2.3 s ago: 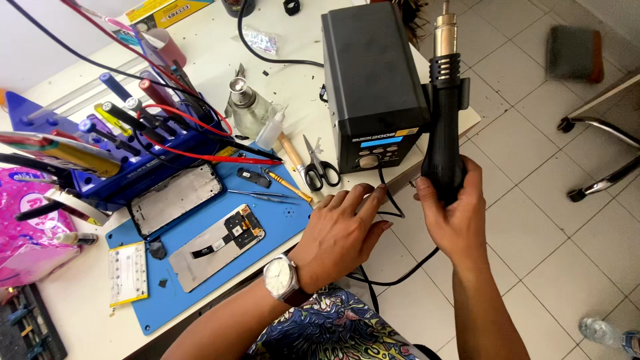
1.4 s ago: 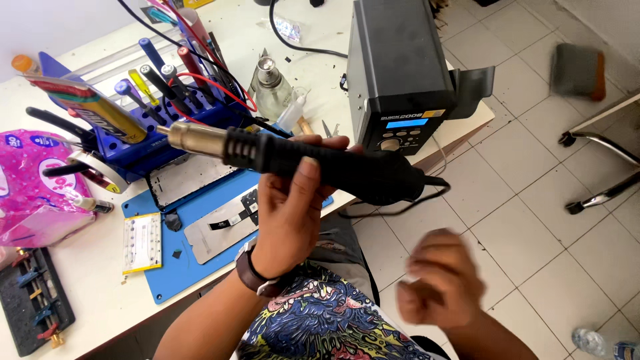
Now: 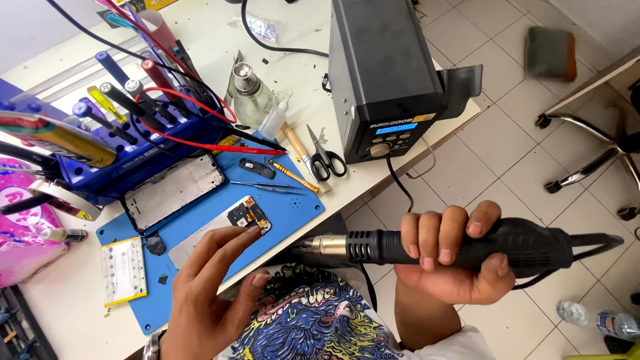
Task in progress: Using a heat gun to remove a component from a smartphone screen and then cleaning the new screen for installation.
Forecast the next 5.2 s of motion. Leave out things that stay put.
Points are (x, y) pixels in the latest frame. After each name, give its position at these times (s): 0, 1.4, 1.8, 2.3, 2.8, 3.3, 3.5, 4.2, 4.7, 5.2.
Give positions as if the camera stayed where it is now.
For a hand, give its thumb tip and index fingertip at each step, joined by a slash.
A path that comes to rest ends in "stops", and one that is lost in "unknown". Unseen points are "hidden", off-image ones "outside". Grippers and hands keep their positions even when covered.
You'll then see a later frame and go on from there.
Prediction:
black heat gun handpiece: (440, 248) (472, 208) (476, 209) (476, 212) (478, 211) (474, 211) (470, 212) (458, 209) stops
left hand: (260, 273)/(260, 234) (391, 118)/(395, 82) (388, 151)/(403, 125) (370, 175)/(391, 158) (350, 184)/(388, 152) (345, 183)/(367, 152) (352, 180)/(379, 147) (360, 181)/(376, 154) (350, 177)/(373, 151) (352, 181)/(380, 147)
right hand: (495, 260)/(471, 238) (502, 206)/(489, 194) (505, 203)/(492, 191) (499, 208)/(490, 192) (497, 207)/(490, 190) (494, 206)/(487, 190) (491, 207)/(484, 191) (485, 203)/(476, 187) stops

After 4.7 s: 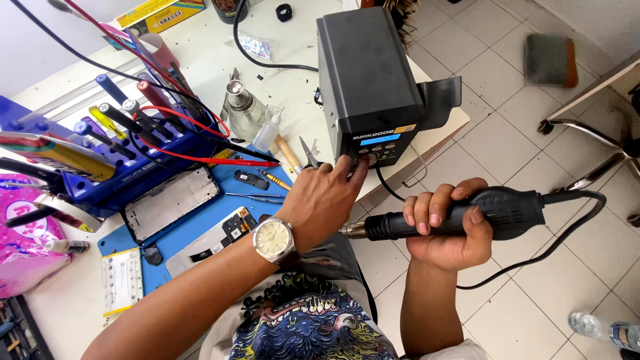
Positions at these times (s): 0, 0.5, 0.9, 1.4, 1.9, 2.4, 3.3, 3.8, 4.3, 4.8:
black heat gun handpiece: (445, 219) (444, 218) (443, 217) (443, 216) (442, 215) (450, 217) (453, 218) (456, 232) (412, 221) (320, 180)
left hand: (341, 190)/(362, 163) (343, 193)/(370, 159) (342, 194)/(366, 162) (344, 194)/(365, 163) (345, 193)/(360, 168) (355, 186)/(372, 164) (357, 186)/(364, 166) (274, 206)/(317, 183) (233, 227)/(271, 183) (218, 262)/(207, 236)
right hand: (472, 212)/(464, 198) (471, 210)/(463, 196) (471, 211)/(462, 195) (470, 210)/(462, 196) (469, 210)/(461, 196) (470, 210)/(463, 195) (473, 211)/(467, 198) (503, 228)/(481, 217) (442, 225)/(435, 188) (336, 171)/(352, 113)

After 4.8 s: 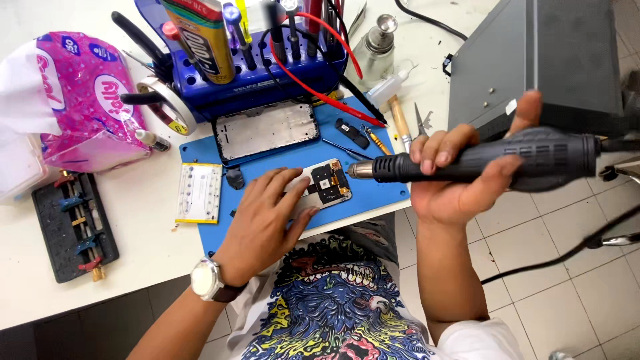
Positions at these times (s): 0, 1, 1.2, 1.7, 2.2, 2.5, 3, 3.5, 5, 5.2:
black heat gun handpiece: (470, 164) (429, 132) (428, 136) (421, 129) (419, 125) (420, 130) (426, 119) (438, 128) (429, 115) (431, 115)
left hand: (314, 209)/(310, 179) (304, 221)/(298, 188) (303, 218)/(297, 192) (299, 212)/(292, 197) (296, 212)/(293, 198) (301, 214)/(290, 199) (300, 211)/(290, 198) (298, 206)/(290, 195) (296, 207)/(289, 187) (297, 208)/(289, 187)
right hand: (519, 163)/(541, 101) (442, 107)/(435, 102) (441, 112)/(433, 107) (431, 102)/(423, 99) (426, 101)/(420, 95) (423, 107)/(418, 101) (431, 110)/(419, 88) (454, 121)/(436, 99) (433, 107)/(426, 105) (434, 105)/(427, 103)

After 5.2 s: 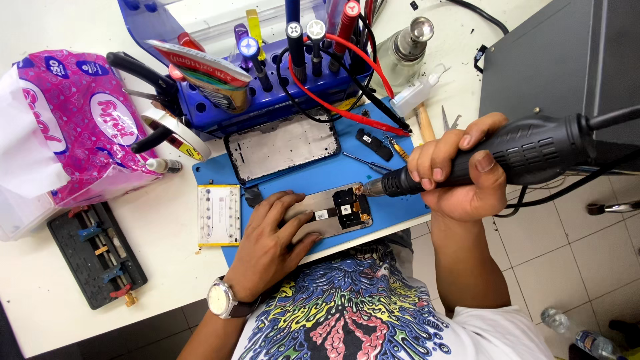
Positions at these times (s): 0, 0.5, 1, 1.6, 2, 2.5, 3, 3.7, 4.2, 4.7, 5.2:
black heat gun handpiece: (472, 164) (471, 164) (466, 166) (467, 158) (461, 157) (460, 154) (460, 154) (456, 153) (452, 149) (445, 146) (451, 145)
right hand: (477, 155)/(467, 146) (477, 154)/(468, 145) (470, 157)/(460, 148) (472, 146)/(468, 136) (462, 144)/(459, 136) (453, 138)/(454, 131) (454, 135)/(453, 129) (443, 135)/(444, 128) (442, 130)/(442, 125) (432, 128)/(433, 124) (443, 126)/(443, 124)

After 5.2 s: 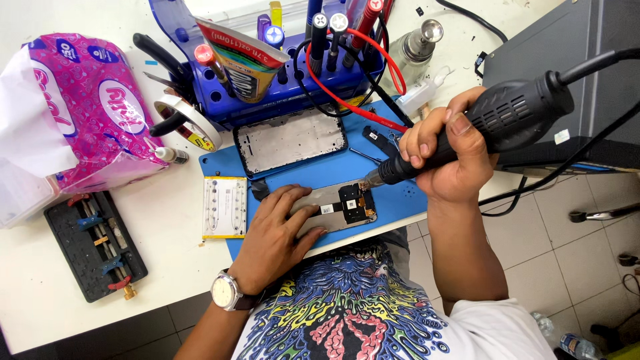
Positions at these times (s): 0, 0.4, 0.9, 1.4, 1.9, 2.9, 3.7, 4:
right hand: (455, 120)/(454, 119) (450, 124)/(449, 121) (445, 123)/(444, 120) (448, 131)/(448, 127) (454, 135)/(453, 131) (467, 126)/(464, 123) (458, 126)/(457, 122) (457, 125)/(456, 122)

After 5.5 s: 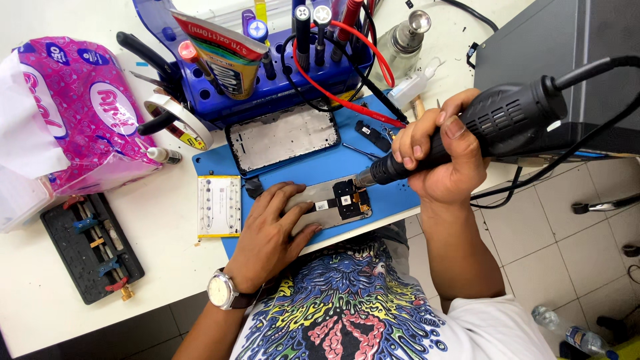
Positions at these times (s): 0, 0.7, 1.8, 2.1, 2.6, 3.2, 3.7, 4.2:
black heat gun handpiece: (456, 140) (466, 141) (546, 222) (546, 230) (487, 181) (531, 204) (475, 216) (473, 217)
smartphone screen panel with flex cable: (322, 205) (322, 205) (330, 215) (332, 218) (328, 213) (333, 217) (339, 231) (339, 231)
left hand: (318, 223)/(313, 206) (320, 222)/(314, 206) (322, 236)/(314, 212) (321, 236)/(314, 215) (328, 234)/(325, 216) (333, 242)/(330, 220) (445, 287)/(440, 226) (478, 252)/(482, 217)
right hand: (451, 123)/(451, 119) (458, 123)/(457, 120) outside/(576, 206) (638, 256)/(572, 217) (526, 164)/(504, 157) (623, 225)/(563, 191) (549, 242)/(514, 196) (524, 247)/(511, 204)

